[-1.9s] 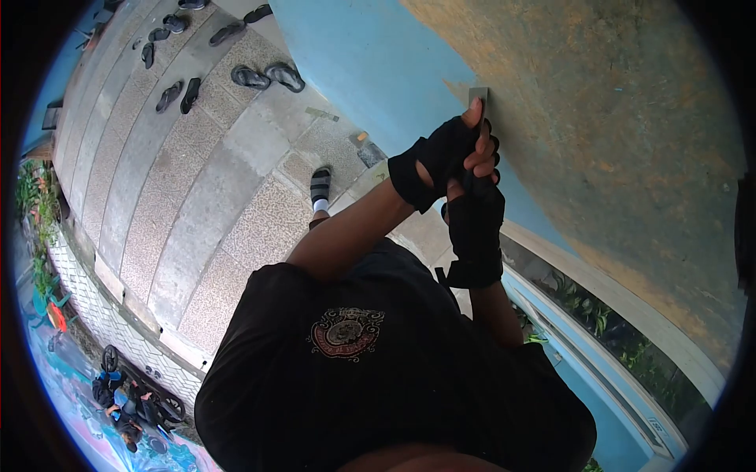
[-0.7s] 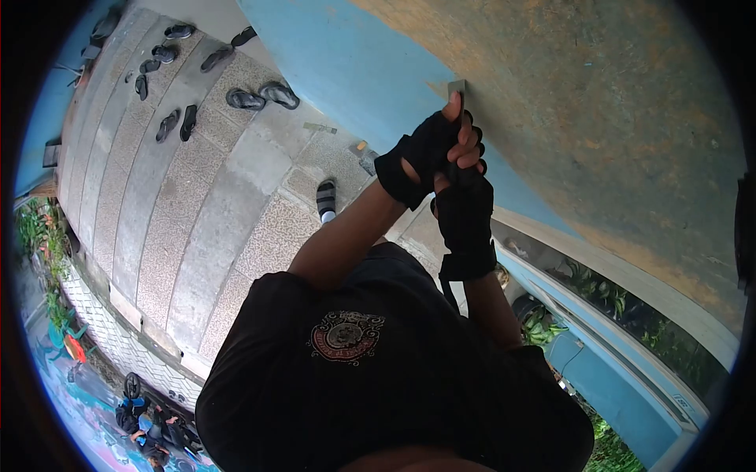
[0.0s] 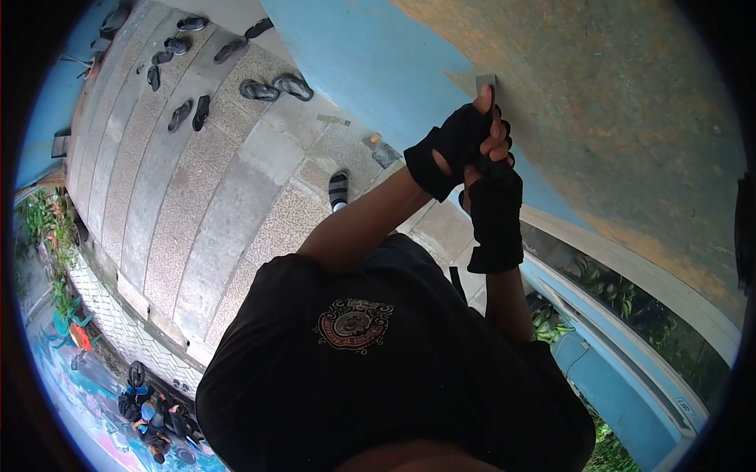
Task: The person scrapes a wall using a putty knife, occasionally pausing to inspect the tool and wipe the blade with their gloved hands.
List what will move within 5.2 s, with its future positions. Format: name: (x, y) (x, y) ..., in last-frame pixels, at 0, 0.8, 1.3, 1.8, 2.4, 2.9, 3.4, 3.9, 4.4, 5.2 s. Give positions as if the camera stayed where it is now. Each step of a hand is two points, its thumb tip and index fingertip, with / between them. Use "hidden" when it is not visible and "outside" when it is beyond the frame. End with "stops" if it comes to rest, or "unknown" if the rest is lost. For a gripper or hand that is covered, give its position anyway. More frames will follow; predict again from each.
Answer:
putty knife with black handle: (489, 123) (490, 117) (487, 113) (464, 100) (465, 123) (469, 144) (474, 184) (458, 149) (467, 113) (460, 117)
left hand: (480, 87)/(495, 133) (479, 82)/(494, 129) (471, 72)/(488, 119) (450, 64)/(470, 108) (412, 135)/(430, 141) (417, 152)/(429, 148) (459, 166)/(489, 172) (440, 120)/(464, 146) (450, 81)/(471, 119) (442, 77)/(458, 117)
right hand: (466, 163)/(473, 145) (468, 155)/(475, 144) (466, 154)/(473, 144) (450, 144)/(454, 143) (463, 154)/(469, 125) (467, 174)/(473, 146) (476, 224)/(474, 189) (456, 190)/(461, 188) (460, 152)/(464, 160) (451, 147)/(451, 140)

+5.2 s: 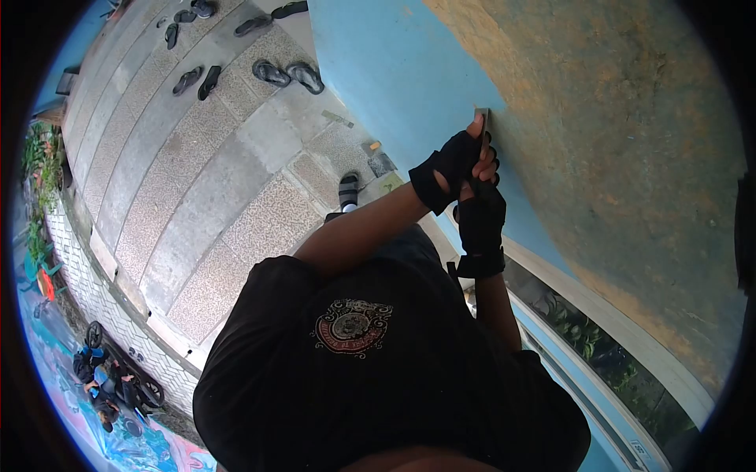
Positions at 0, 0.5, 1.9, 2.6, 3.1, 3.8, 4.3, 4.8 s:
putty knife with black handle: (480, 153) (480, 152) (489, 153) (489, 168) (499, 159) (497, 163) (501, 160) (497, 146)
left hand: (474, 111)/(479, 153) (475, 113)/(479, 155) (484, 116)/(492, 157) (475, 128)/(502, 153) (465, 153)/(483, 161) (506, 193)/(489, 134) (511, 186)/(489, 126) (502, 168)/(492, 118)
right hand: (464, 179)/(464, 172) (462, 180)/(461, 172) (471, 183)/(472, 174) (484, 209)/(491, 180) (502, 194)/(503, 169) (506, 202)/(491, 168) (496, 195)/(493, 171) (488, 194)/(490, 179)

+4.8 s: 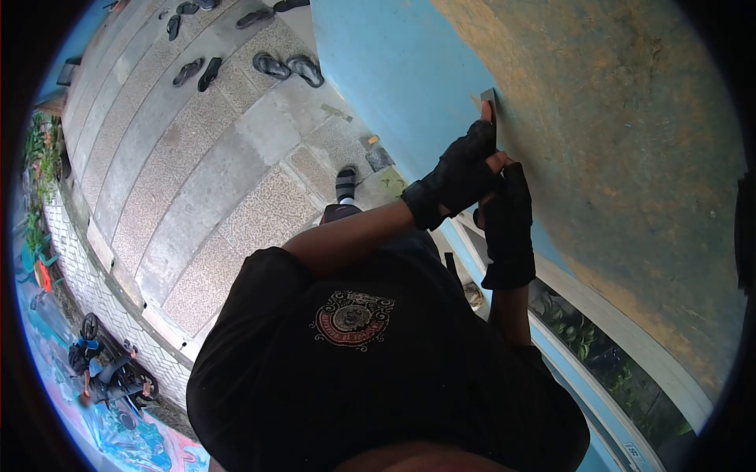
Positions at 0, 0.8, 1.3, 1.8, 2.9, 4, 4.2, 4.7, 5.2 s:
putty knife with black handle: (494, 136) (491, 138) (487, 136) (485, 135) (490, 137) (479, 130) (486, 141) (481, 139) (473, 137)
left hand: (498, 158)/(489, 107) (497, 163)/(495, 148) (490, 155)/(485, 116) (489, 146)/(486, 110) (480, 99)/(489, 137) (474, 94)/(482, 132) (479, 101)/(487, 141) (476, 102)/(480, 140) (473, 98)/(476, 137)
right hand: (483, 184)/(486, 169) (482, 183)/(490, 171) (479, 184)/(487, 169) (483, 174)/(489, 152) (475, 179)/(495, 149) (466, 173)/(488, 142) (470, 176)/(488, 148) (463, 181)/(484, 152) (456, 176)/(476, 147)

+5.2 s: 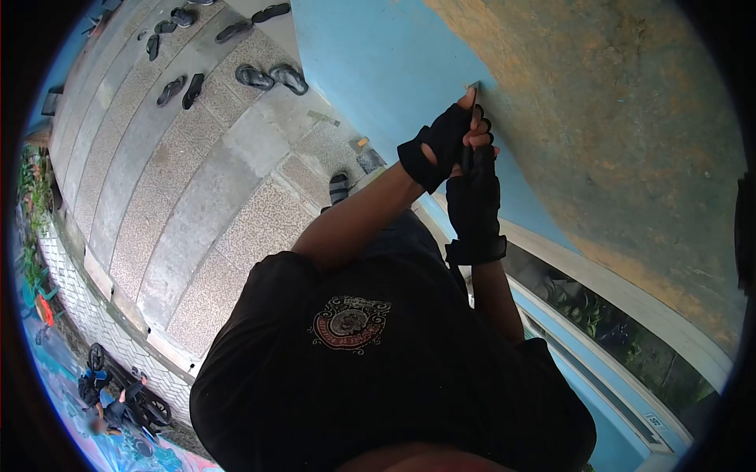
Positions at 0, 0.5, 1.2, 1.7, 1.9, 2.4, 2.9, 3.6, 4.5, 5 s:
putty knife with black handle: (470, 126) (476, 128) (466, 126) (475, 155) (477, 170) (474, 194) (517, 180) (496, 196) (427, 145) (473, 137)
left hand: (467, 88)/(473, 126) (471, 91)/(478, 129) (463, 94)/(469, 130) (470, 116)/(479, 153) (472, 139)/(491, 169) (427, 204)/(436, 202) (405, 166)/(418, 172) (308, 98)/(331, 113) (414, 118)/(426, 133) (465, 94)/(475, 133)
right hand: (457, 166)/(474, 136) (460, 161)/(477, 137) (450, 165)/(471, 137) (458, 188)/(481, 161) (462, 203)/(479, 177) (469, 220)/(476, 197) (514, 206)/(514, 186) (495, 222)/(496, 200) (421, 174)/(429, 154) (457, 165)/(459, 151)

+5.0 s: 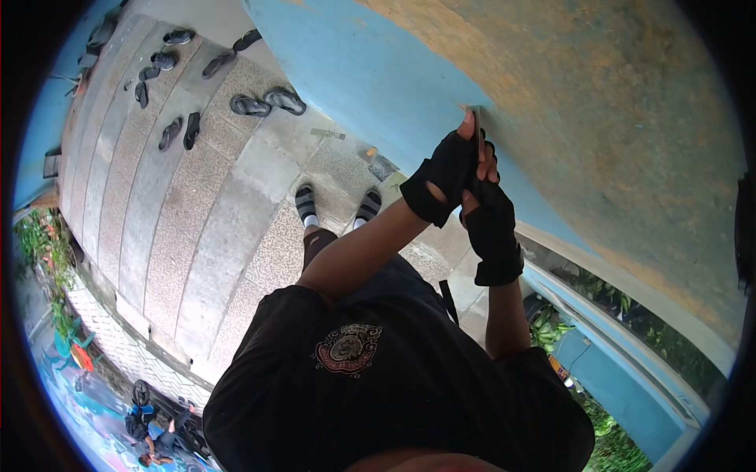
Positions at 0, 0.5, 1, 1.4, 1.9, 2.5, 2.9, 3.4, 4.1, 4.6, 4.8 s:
putty knife with black handle: (477, 159) (474, 156) (472, 153) (467, 144) (473, 151) (468, 144) (481, 155) (483, 157) (470, 142) (471, 151) (470, 153)
left hand: (461, 114)/(478, 157) (455, 110)/(472, 156) (455, 110)/(471, 154) (448, 103)/(465, 147) (454, 109)/(470, 153) (449, 107)/(469, 148) (461, 111)/(479, 156) (464, 113)/(482, 157) (454, 105)/(473, 146) stops

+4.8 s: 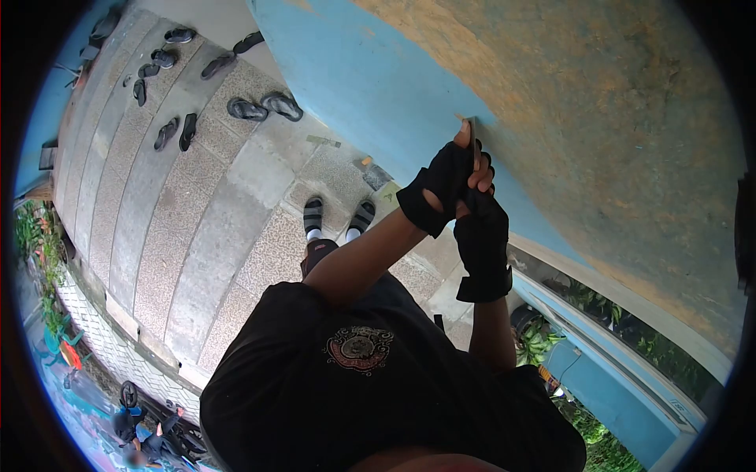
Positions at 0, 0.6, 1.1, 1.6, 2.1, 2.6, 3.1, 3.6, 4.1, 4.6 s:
putty knife with black handle: (471, 168) (470, 161) (479, 166) (483, 167) (479, 163) (482, 164) (491, 168) (475, 156) (476, 161) (478, 166)
left hand: (459, 119)/(473, 162) (456, 119)/(470, 162) (459, 118)/(478, 161) (464, 123)/(482, 167) (463, 124)/(481, 166) (460, 120)/(480, 160) (469, 124)/(491, 165) (453, 113)/(477, 153) (455, 117)/(478, 159) (461, 120)/(478, 162)
right hand: (457, 195)/(461, 178) (453, 192)/(456, 173) (465, 197)/(466, 180) (469, 204)/(470, 184) (465, 202)/(470, 181) (471, 203)/(472, 180) (476, 207)/(479, 187) (465, 186)/(467, 168) (466, 194)/(469, 176) (461, 203)/(468, 181)

